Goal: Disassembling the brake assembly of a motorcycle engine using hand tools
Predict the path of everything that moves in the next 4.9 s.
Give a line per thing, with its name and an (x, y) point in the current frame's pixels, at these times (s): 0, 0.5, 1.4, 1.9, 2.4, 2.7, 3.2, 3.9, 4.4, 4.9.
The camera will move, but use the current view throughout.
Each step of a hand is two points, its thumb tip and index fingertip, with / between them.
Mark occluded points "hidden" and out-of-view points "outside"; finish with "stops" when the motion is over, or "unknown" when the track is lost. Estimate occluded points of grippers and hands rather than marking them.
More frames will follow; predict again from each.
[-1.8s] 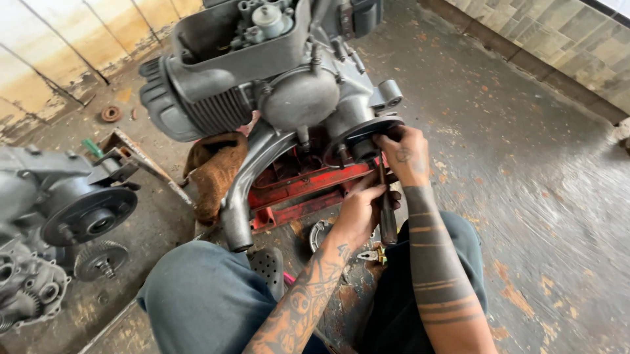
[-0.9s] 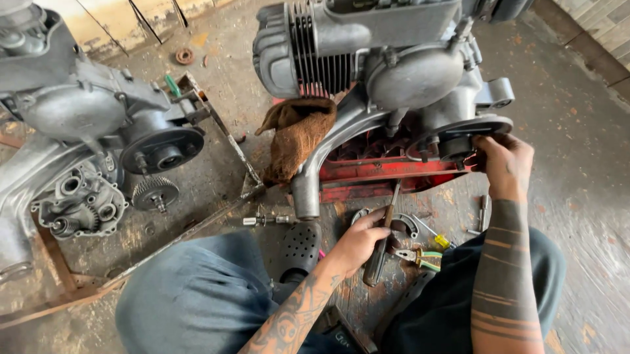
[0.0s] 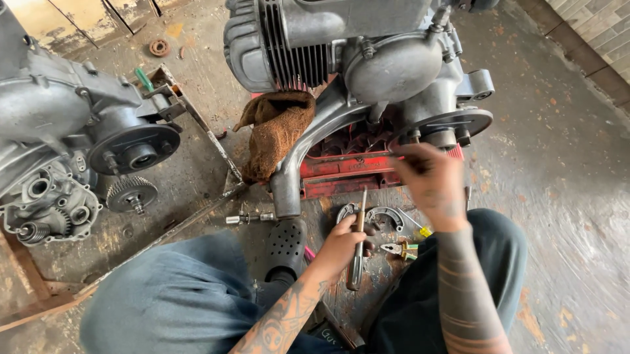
long screwdriver with dark handle: (359, 241) (362, 240) (390, 226) (424, 211) (422, 201) (423, 202) (423, 203) (423, 200) (432, 198) (415, 201)
left hand: (363, 232)/(362, 215) (365, 233)/(361, 219) (398, 206)/(384, 182) (426, 185)/(409, 151) (428, 174)/(408, 146) (435, 172)/(412, 147) (441, 173)/(418, 146) (429, 174)/(411, 149) (430, 175)/(415, 160) (411, 177)/(416, 169)
right hand: (392, 162)/(394, 154) (357, 163)/(360, 156) (398, 265)/(387, 242) (423, 239)/(434, 198) (420, 229)/(431, 187) (419, 229)/(430, 185) (418, 230)/(427, 186) (420, 229)/(429, 185) (452, 217)/(438, 180) (442, 213)/(428, 191)

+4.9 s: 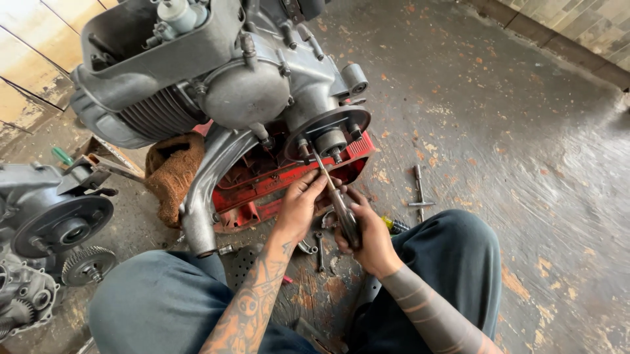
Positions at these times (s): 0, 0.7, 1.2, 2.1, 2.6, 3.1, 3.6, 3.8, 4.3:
long screwdriver with dark handle: (336, 199) (343, 199) (345, 206) (337, 207) (337, 209) (338, 210) (336, 210) (338, 211) (331, 212)
left hand: (324, 178)/(331, 168) (338, 198)/(344, 178) (344, 204)/(350, 183) (339, 204)/(339, 184) (336, 206)/(339, 191) (336, 210)/(340, 194) (343, 212)/(334, 182) (342, 208)/(333, 174) (326, 194)/(310, 161)
right hand: (357, 204)/(348, 185) (365, 206)/(344, 213) (365, 211)/(341, 207) (350, 231)/(344, 214) (347, 235)/(344, 224) (344, 233)/(339, 229) (345, 230)/(340, 221) (336, 226)/(339, 213) (334, 230)/(331, 223)

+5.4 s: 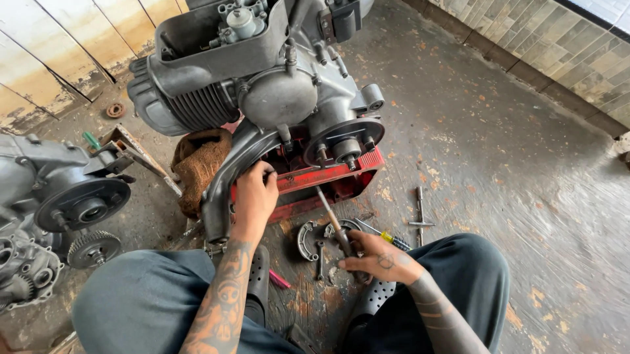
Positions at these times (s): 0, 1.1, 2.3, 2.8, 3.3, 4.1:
long screwdriver with dark handle: (340, 233) (371, 206) (371, 193) (365, 185) (374, 172) (370, 183)
left hand: (276, 177)/(274, 174) (313, 185)/(314, 175) (355, 211)/(353, 172) (344, 205)/(351, 174) (349, 188)/(353, 162) (368, 186)/(367, 160)
right hand: (340, 265)/(344, 247) (359, 233)/(359, 229) (380, 233)/(385, 194) (368, 217)/(377, 195) (383, 202)/(395, 171) (371, 195)/(386, 176)

